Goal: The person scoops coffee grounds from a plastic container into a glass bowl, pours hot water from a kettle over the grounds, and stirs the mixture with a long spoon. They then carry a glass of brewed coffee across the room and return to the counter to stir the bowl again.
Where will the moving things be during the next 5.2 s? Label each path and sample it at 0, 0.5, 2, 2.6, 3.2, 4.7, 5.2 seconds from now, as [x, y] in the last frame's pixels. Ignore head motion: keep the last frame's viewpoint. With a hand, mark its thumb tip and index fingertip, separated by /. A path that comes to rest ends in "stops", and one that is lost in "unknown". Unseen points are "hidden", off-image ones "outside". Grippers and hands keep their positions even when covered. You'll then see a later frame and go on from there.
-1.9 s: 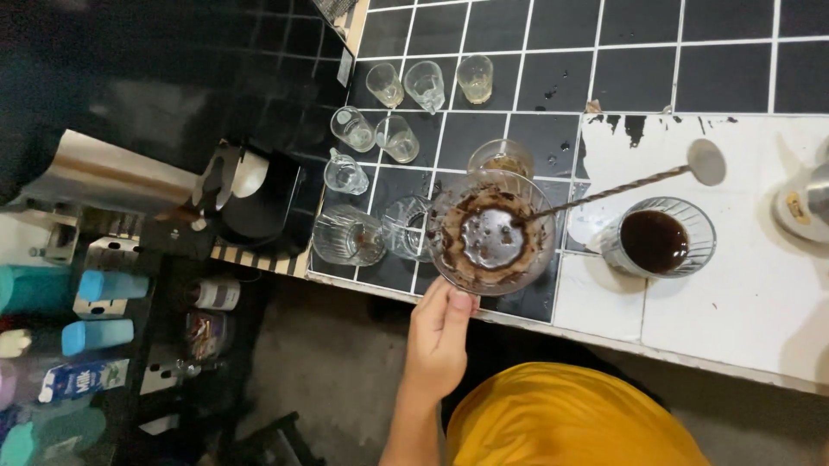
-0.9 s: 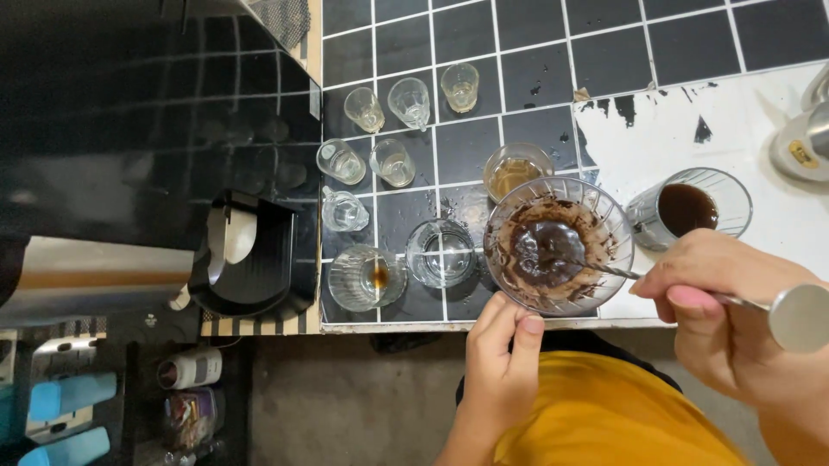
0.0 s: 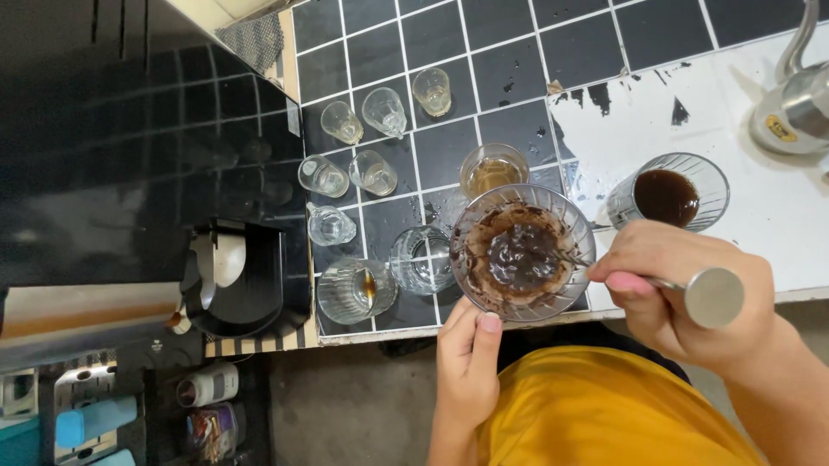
long twisted metal bar spoon: [622, 273] [636, 263] [634, 278] [621, 272] [641, 243] [698, 231] [698, 230]
left hand: [491, 313]/[509, 303] [488, 311]/[504, 300] [479, 303]/[498, 290] [478, 303]/[481, 321] stops
right hand: [608, 268]/[607, 264] [632, 261]/[621, 253] [638, 268]/[618, 264] [612, 254]/[614, 270] [670, 272]/[663, 250] [747, 262]/[749, 245] [734, 251]/[742, 245]

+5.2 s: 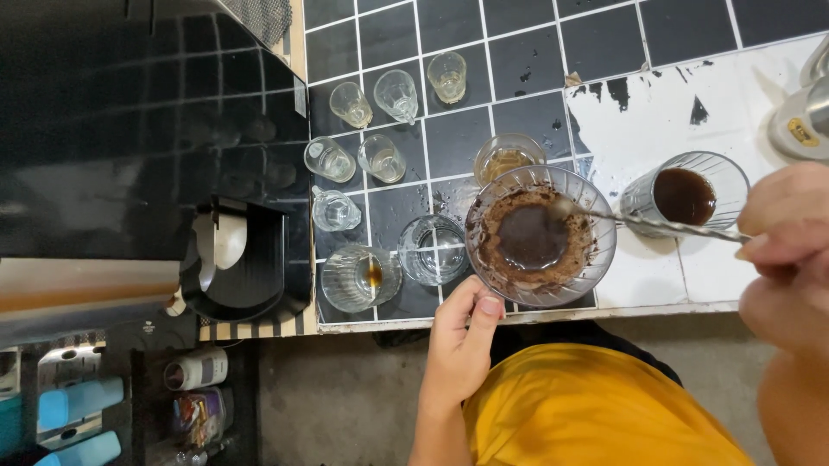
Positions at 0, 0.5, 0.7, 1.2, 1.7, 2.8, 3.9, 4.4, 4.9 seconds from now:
ribbed glass bowl: [540, 237] [535, 242] [528, 238] [533, 253] [525, 254] [537, 236] [545, 246] [544, 243] [551, 247]
long twisted metal bar spoon: [715, 233] [661, 275] [647, 284] [649, 283] [681, 283] [690, 253] [720, 257] [711, 257] [718, 254]
left hand: [494, 298]/[495, 316] [491, 300]/[503, 306] [485, 296]/[495, 310] [490, 306]/[503, 324] [484, 311]/[499, 324] [498, 297]/[511, 314] [493, 302]/[507, 311] [492, 301]/[506, 311] [494, 303]/[512, 305]
right hand: [751, 255]/[763, 248] [674, 280]/[661, 261] [656, 288]/[643, 271] [664, 284]/[643, 272] [694, 279]/[666, 272] [711, 247]/[675, 245] [764, 267]/[728, 248] [776, 273]/[738, 247] [820, 283]/[740, 253]

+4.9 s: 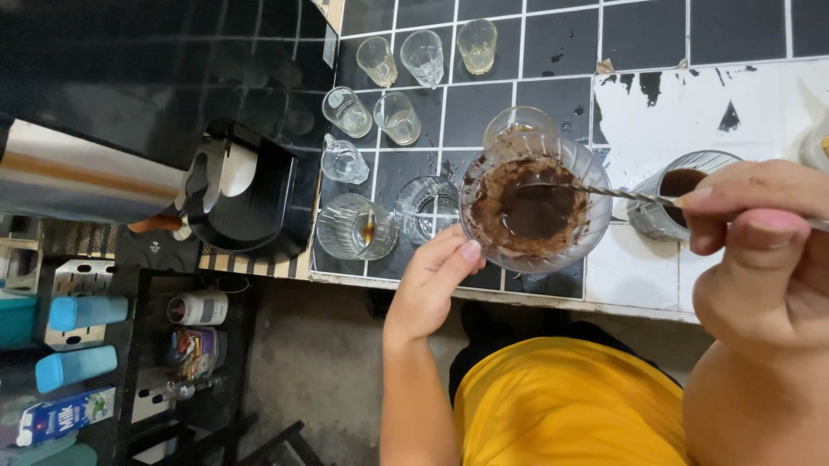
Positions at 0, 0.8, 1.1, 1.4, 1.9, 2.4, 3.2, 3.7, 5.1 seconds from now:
ribbed glass bowl: [535, 203] [534, 202] [534, 203] [538, 203] [544, 203] [546, 199] [549, 209] [546, 228] [542, 232]
long twisted metal bar spoon: [680, 203] [667, 212] [652, 213] [668, 216] [684, 225] [672, 226] [671, 236] [649, 250] [661, 258]
left hand: [470, 248]/[488, 256] [472, 247]/[482, 265] [472, 249]/[486, 261] [477, 250]/[501, 243] [486, 253]/[511, 243] [497, 257]/[518, 247] [501, 265]/[518, 263] [499, 277]/[524, 266] [496, 283]/[501, 305]
right hand: [763, 226]/[705, 211] [701, 214]/[674, 205] [681, 215]/[660, 204] [712, 223]/[685, 211] [723, 224]/[694, 220] [737, 247]/[700, 229] [708, 245]/[685, 225] [690, 255]/[675, 234] [698, 263]/[683, 255]

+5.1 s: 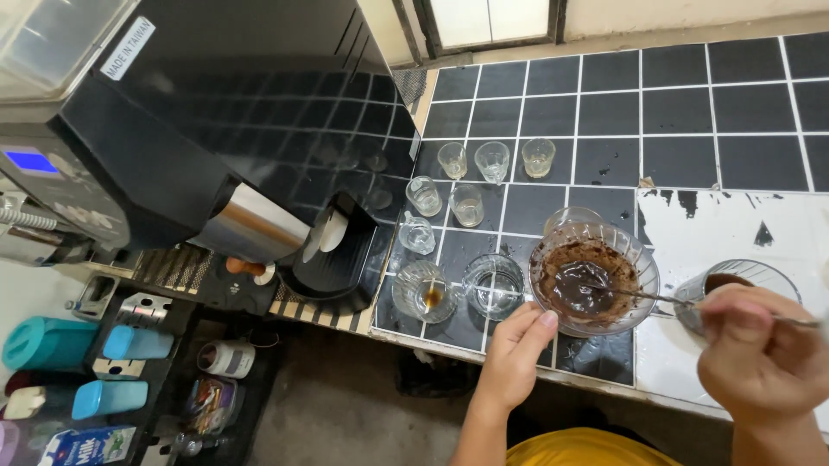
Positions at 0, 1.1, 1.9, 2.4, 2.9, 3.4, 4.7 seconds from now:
long twisted metal bar spoon: [700, 306] [710, 324] [721, 296] [703, 261] [662, 241] [651, 241] [652, 283]
left hand: [550, 319]/[552, 343] [552, 320]/[565, 331] [543, 313]/[556, 329] [543, 318]/[554, 338] [541, 320]/[551, 341] [544, 322]/[554, 339] [542, 324]/[560, 326]
right hand: [733, 310]/[719, 306] [738, 325]/[721, 313] [755, 308]/[731, 299] [721, 250]/[717, 252] [675, 219]/[677, 234] [656, 219]/[665, 229] [632, 296]/[641, 284]

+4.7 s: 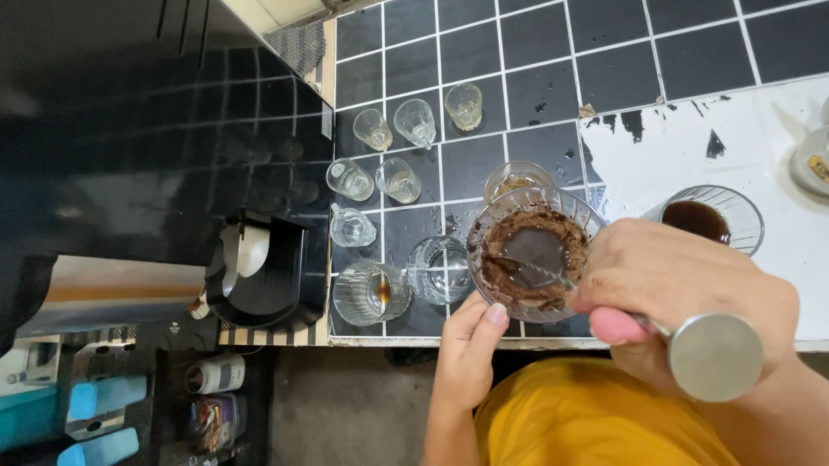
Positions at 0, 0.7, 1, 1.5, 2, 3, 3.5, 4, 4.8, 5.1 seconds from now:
ribbed glass bowl: [535, 255] [540, 256] [537, 253] [537, 256] [537, 258] [520, 253] [518, 253] [519, 252] [528, 260] [529, 261]
long twisted metal bar spoon: [589, 293] [646, 336] [669, 329] [679, 330] [709, 336] [684, 393] [678, 407] [640, 322] [635, 279] [636, 285]
left hand: [499, 311]/[520, 305] [496, 309]/[514, 321] [478, 307]/[503, 323] [473, 307]/[496, 329] [477, 309]/[498, 328] [465, 296]/[484, 315] [464, 298]/[476, 320] [466, 299]/[483, 318] [469, 307]/[490, 327] [470, 308]/[493, 326]
right hand: [567, 317]/[578, 292] [640, 386]/[609, 328] [665, 369]/[636, 339] [655, 341]/[665, 340] [689, 345]/[723, 360] unknown

